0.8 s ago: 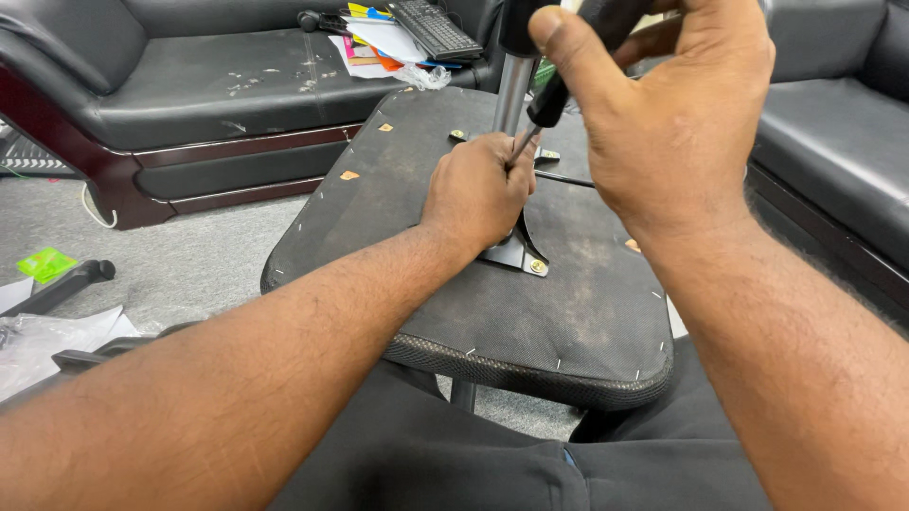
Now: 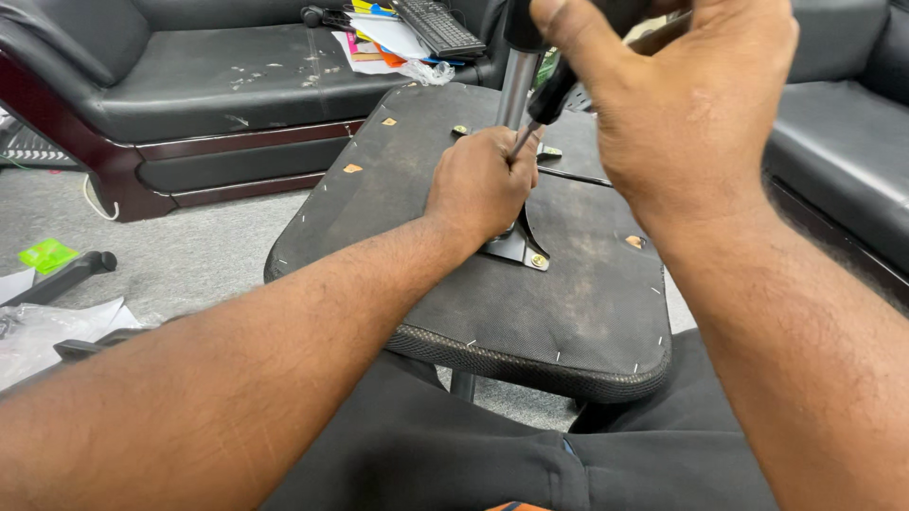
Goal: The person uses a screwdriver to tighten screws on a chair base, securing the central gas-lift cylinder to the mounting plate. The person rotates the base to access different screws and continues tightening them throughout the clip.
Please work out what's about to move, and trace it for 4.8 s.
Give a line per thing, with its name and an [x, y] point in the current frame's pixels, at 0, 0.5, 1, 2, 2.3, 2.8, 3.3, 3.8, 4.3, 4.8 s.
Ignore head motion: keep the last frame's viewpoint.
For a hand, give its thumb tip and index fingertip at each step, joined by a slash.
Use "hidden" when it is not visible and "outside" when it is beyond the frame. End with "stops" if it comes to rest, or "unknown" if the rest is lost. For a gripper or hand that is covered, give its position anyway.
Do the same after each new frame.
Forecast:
black-handled screwdriver: [551, 97] [554, 94] [547, 92] [556, 98] [561, 99] [552, 110] [523, 101] [567, 105] [550, 106] [537, 102]
right hand: [553, 15]/outside [574, 12]/outside [577, 32]/[581, 23] [556, 5]/outside [577, 35]/outside [594, 26]/outside [540, 51]/[556, 12] [574, 30]/[635, 22] [567, 37]/outside [562, 54]/outside

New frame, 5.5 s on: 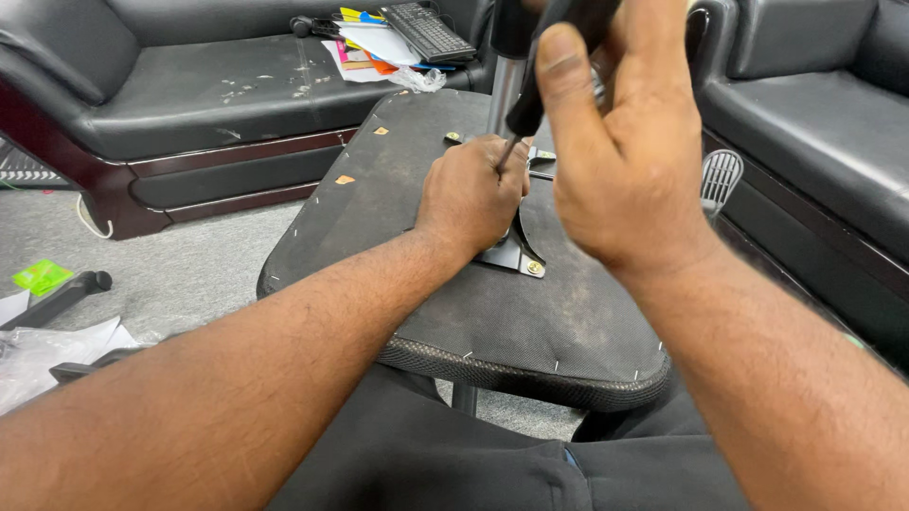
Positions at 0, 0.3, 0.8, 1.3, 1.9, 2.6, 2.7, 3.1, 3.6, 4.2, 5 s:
black-handled screwdriver: [527, 109] [535, 104] [520, 106] [519, 107] [547, 101] [549, 95] [534, 96] [544, 101] [524, 108] [517, 108] [513, 106]
right hand: [554, 51]/outside [568, 23]/outside [555, 40]/[549, 0] [546, 33]/[538, 16] [564, 39]/[586, 20] [548, 19]/outside [546, 4]/outside [554, 4]/outside [544, 35]/outside [526, 43]/outside [516, 49]/[538, 3]

